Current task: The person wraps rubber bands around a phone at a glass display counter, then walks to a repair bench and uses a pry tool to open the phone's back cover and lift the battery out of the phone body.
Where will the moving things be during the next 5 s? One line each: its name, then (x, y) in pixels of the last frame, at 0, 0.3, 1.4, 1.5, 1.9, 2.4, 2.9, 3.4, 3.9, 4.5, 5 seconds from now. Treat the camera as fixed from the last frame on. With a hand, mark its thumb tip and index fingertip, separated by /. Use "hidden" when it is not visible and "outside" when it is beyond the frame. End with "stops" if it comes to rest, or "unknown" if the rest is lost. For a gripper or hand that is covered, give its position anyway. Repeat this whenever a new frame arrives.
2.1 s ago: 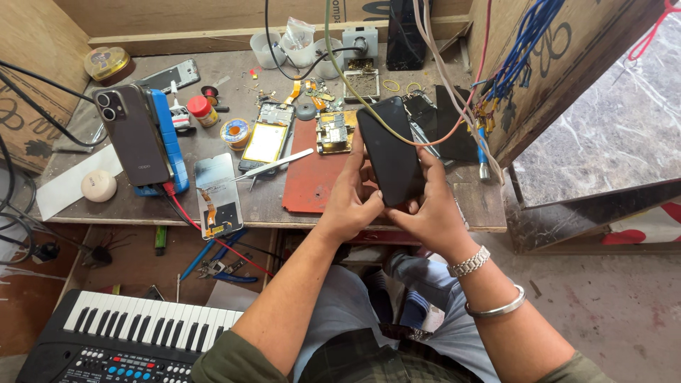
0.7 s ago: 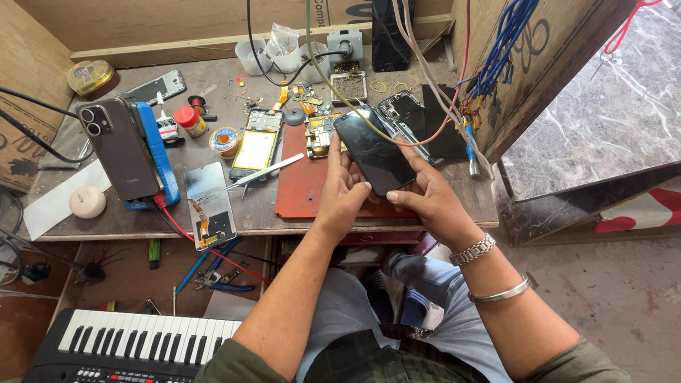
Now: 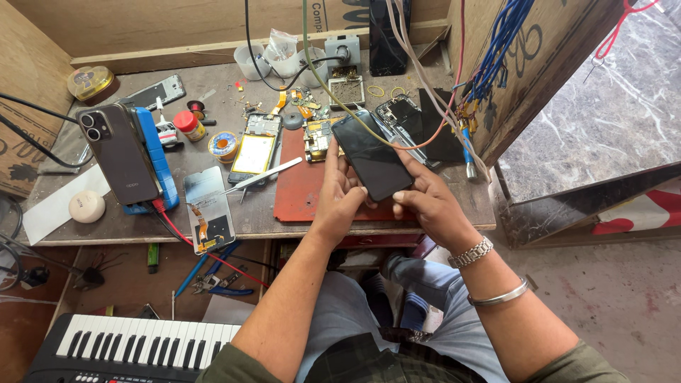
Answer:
black smartphone: (371, 155) (371, 157) (366, 159) (366, 159) (364, 157) (365, 155) (362, 157) (362, 156) (363, 155) (377, 175) (383, 187)
left hand: (373, 177)/(336, 110) (369, 175)/(335, 111) (358, 172)/(329, 119) (357, 171)/(328, 118) (354, 166)/(323, 112) (354, 167)/(318, 113) (351, 163)/(317, 111) (352, 163)/(318, 108) (352, 168)/(321, 109) (358, 187)/(360, 113) (361, 193)/(373, 125)
right hand: (395, 195)/(392, 144) (406, 193)/(390, 147) (409, 191)/(387, 150) (408, 191)/(387, 148) (403, 192)/(385, 146) (405, 188)/(387, 146) (406, 185)/(383, 148) (404, 188)/(385, 148) (401, 183)/(386, 154) (398, 187)/(405, 129) (404, 179)/(406, 132)

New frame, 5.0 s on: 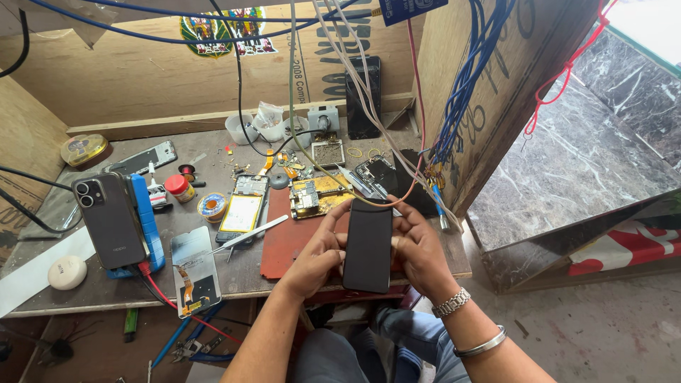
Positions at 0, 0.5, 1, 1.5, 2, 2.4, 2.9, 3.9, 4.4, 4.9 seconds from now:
black smartphone: (368, 246) (369, 254) (368, 249) (377, 237) (383, 234) (375, 233) (362, 228) (328, 246) (326, 247) (311, 230)
left hand: (349, 253)/(356, 190) (351, 255)/(365, 197) (358, 229)/(364, 201) (376, 265)/(359, 200) (374, 268)/(368, 208) (366, 262)/(357, 218) (355, 254)/(345, 217) (325, 249)/(309, 197) (319, 253)/(300, 207) (315, 213)/(299, 179)
right hand: (387, 237)/(386, 194) (399, 215)/(390, 206) (396, 210)/(386, 195) (396, 212)/(391, 200) (395, 215)/(393, 198) (390, 223)/(391, 198) (385, 230)/(383, 209) (381, 228)/(375, 220) (422, 241)/(407, 242) outside

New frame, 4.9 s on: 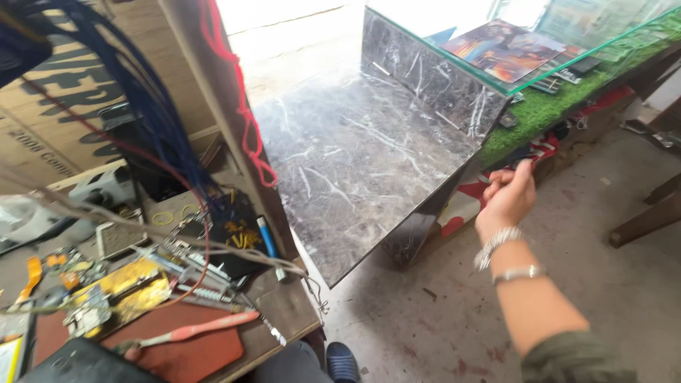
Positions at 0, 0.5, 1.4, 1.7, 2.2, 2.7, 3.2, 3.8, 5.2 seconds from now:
black smartphone: (90, 367) (80, 368) (60, 369) outside outside outside outside outside outside
thin black plastic sheet with printed back: hidden hidden hidden (450, 251) (249, 285) (155, 291) (160, 301) (157, 308) outside
left hand: (80, 345)/(51, 300) (83, 302)/(56, 265) (12, 356)/outside outside outside outside outside outside outside
right hand: (526, 147)/(506, 165) (463, 116)/(477, 92) unknown

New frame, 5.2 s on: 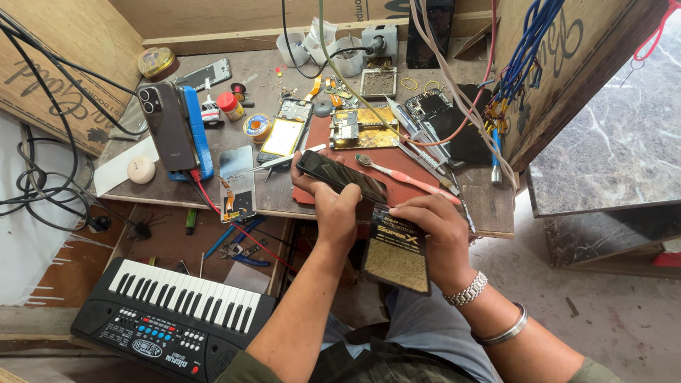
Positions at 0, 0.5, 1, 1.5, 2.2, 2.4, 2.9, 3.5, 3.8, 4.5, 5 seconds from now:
black smartphone: (343, 179) (345, 179) (348, 178) (346, 174) (350, 163) (353, 160) (353, 172) (345, 159) (347, 162) stops
thin black plastic sheet with printed back: (399, 249) (383, 241) (373, 234) (353, 234) (331, 189) (318, 176) (420, 172) (473, 140) (450, 157) (439, 173) (437, 177)
left hand: (356, 181)/(298, 139) (357, 185)/(300, 137) (333, 160)/(305, 132) (299, 163)/(303, 120) (325, 152)/(323, 115) (332, 145)/(333, 111) (336, 145)/(333, 111) (306, 132)/(355, 119) (296, 140)/(361, 123) (297, 146)/(356, 134) (300, 147)/(361, 132)
right hand: (406, 224)/(397, 211) (398, 224)/(390, 211) (379, 223)/(381, 211) (374, 215)/(370, 208) (355, 207)/(356, 194) (351, 202)/(352, 189) (379, 194)/(385, 181) (408, 185)/(410, 177) (394, 194)/(394, 183) (389, 203)/(391, 197) (389, 201)/(391, 193)

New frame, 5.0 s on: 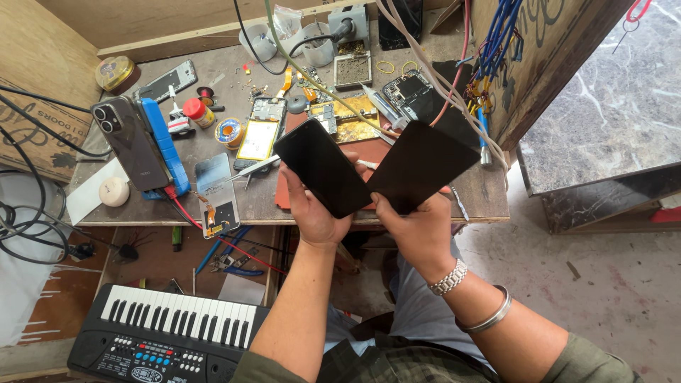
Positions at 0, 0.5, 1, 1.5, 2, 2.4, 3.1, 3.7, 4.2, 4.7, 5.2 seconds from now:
black smartphone: (322, 168) (335, 166) (345, 170) (350, 172) (350, 176) (351, 177) (345, 176) (364, 198) (365, 226) (362, 235) (377, 240)
thin black plastic sheet with printed back: (422, 167) (417, 112) (418, 106) (420, 97) (421, 99) (432, 105) (410, 86) (424, 101) (431, 127) (402, 124) (387, 123)
left hand: (270, 154)/(335, 129) (289, 142)/(351, 127) (304, 133)/(376, 129) (313, 134)/(384, 136) (309, 135)/(385, 130) (310, 135)/(390, 132) (304, 133)/(386, 130) (307, 144)/(407, 153) (312, 185)/(402, 185) (321, 182)/(400, 199) (336, 185)/(416, 203)
right hand: (375, 198)/(376, 189) (371, 166)/(373, 159) (372, 159)/(380, 160) (377, 154)/(384, 162) (376, 149)/(381, 148) (380, 137)/(385, 147) (371, 141)/(375, 147) (387, 151)/(387, 145) (378, 158)/(383, 169) (381, 178)/(381, 168) (367, 173)/(365, 170)

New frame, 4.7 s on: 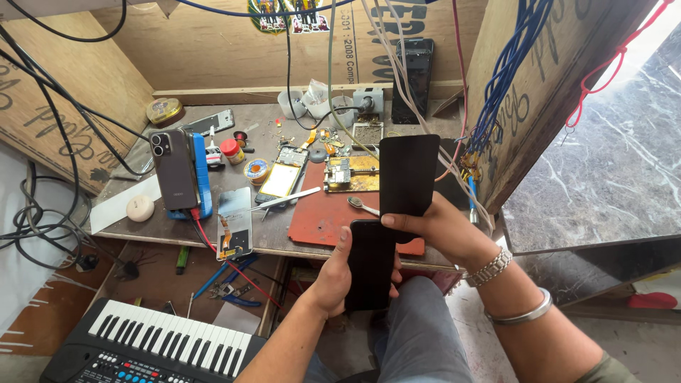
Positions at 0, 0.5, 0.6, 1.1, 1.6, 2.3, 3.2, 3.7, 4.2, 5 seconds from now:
black smartphone: (369, 265) (381, 271) (380, 274) (386, 285) (383, 293) (364, 267) (329, 204) (332, 208) (333, 206) (320, 206)
thin black plastic sheet with printed back: (409, 181) (397, 178) (388, 178) (360, 187) (348, 217) (466, 192) (539, 201) stops
left hand: (342, 216)/(403, 240) (353, 220)/(415, 245) (355, 222)/(415, 248) (362, 222)/(425, 247) (374, 234)/(429, 253) (330, 227)/(387, 231) (328, 178)/(342, 158) (314, 193)/(345, 144) (285, 165)/(367, 171) (261, 170)/(340, 163)
right hand: (389, 221)/(388, 214) (378, 215)/(375, 214) (373, 217)/(373, 210) (369, 235)/(371, 230) (368, 246)/(356, 231) (463, 220)/(454, 195) (439, 254)/(456, 260) (359, 233)/(360, 194) (373, 244)/(367, 233) (381, 274)/(388, 263)

